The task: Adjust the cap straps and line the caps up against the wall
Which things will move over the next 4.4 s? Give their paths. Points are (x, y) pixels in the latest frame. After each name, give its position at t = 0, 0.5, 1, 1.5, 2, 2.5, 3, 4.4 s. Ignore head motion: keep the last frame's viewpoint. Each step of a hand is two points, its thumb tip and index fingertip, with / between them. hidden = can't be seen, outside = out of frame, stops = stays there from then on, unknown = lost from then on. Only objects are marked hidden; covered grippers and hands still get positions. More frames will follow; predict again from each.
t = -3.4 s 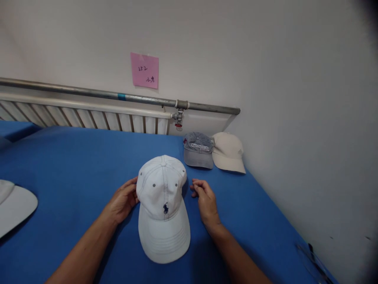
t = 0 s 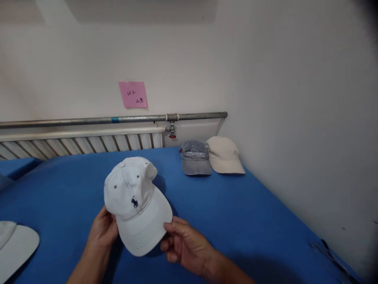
white cap with navy polo player logo: (136, 204) (139, 199) (152, 187) (161, 166) (167, 155) (165, 157) stops
left hand: (118, 202)/(117, 189) (120, 201)/(117, 188) (136, 203)/(139, 200) (150, 203)/(151, 200) (152, 202)/(153, 201) (153, 201)/(155, 201) (151, 202)/(154, 200) (118, 258)/(114, 256)
right hand: (163, 222)/(160, 221) (165, 218)/(164, 219) (176, 205)/(174, 205) (172, 180)/(175, 182) (173, 168)/(175, 170) (173, 173)/(175, 173) (171, 188)/(173, 184) outside/(172, 280)

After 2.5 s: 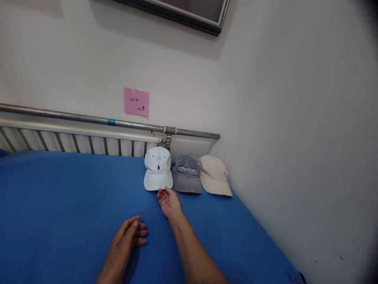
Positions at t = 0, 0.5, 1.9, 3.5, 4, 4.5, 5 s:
white cap with black CK logo: outside outside outside (121, 273) (118, 271) (110, 282) outside
left hand: (141, 219)/(141, 217) (137, 218)/(139, 216) outside outside outside unknown
right hand: (163, 186)/(166, 187) (160, 203)/(163, 199) outside outside outside outside outside

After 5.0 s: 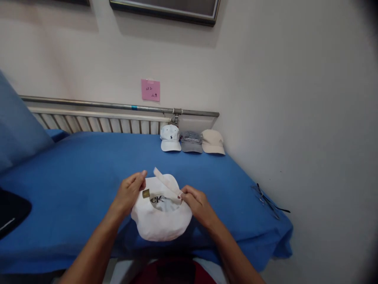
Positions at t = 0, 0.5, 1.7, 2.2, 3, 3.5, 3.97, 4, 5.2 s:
white cap with black CK logo: (161, 208) (162, 209) (167, 211) (168, 212) (166, 211) (165, 212) stops
left hand: (147, 170)/(142, 186) (153, 199)/(153, 198) (167, 200)/(165, 206) (169, 218)/(166, 223) (171, 213)/(167, 222) (164, 214)/(161, 220) (164, 217)/(161, 222) (164, 218)/(161, 222) (172, 215)/(173, 218)
right hand: (184, 193)/(182, 201) (184, 198)/(184, 203) (186, 203)/(187, 202) (197, 193)/(196, 193) (176, 215)/(166, 204) (180, 212)/(180, 215) (174, 217)/(175, 219) (174, 217)/(175, 219) (177, 222)/(168, 212)

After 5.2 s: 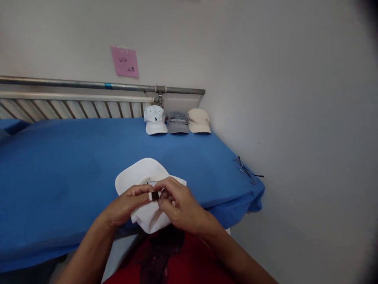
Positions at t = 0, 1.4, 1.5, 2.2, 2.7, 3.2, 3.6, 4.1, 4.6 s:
white cap with black CK logo: (149, 194) (150, 195) (150, 194) (150, 197) (144, 179) (159, 147) (158, 142) (160, 147) (159, 146)
left hand: (157, 195)/(160, 197) (130, 194)/(123, 206) (129, 193)/(122, 205) (142, 195)/(141, 202) (136, 155)/(136, 162) (153, 139)/(152, 144) (155, 142)/(154, 147) (150, 149)/(155, 148) (154, 147)/(155, 150)
right hand: (163, 200)/(153, 193) (159, 198)/(154, 193) (160, 199)/(155, 194) (182, 183)/(168, 176) (171, 165)/(169, 168) (179, 145)/(175, 147) (158, 144)/(149, 140) (158, 146)/(158, 146) (164, 139)/(166, 141)

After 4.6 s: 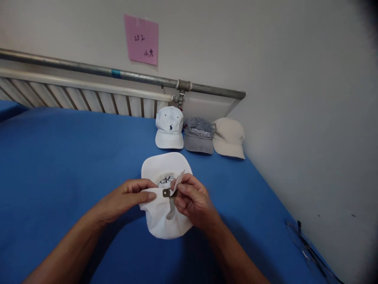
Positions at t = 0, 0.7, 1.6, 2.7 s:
left hand: (157, 194)/(160, 194) (160, 200)/(159, 198) (162, 199)/(157, 205) (162, 200)/(156, 205)
right hand: (179, 184)/(180, 185) (170, 196)/(163, 185) (163, 201)/(169, 200) (163, 203)/(167, 204)

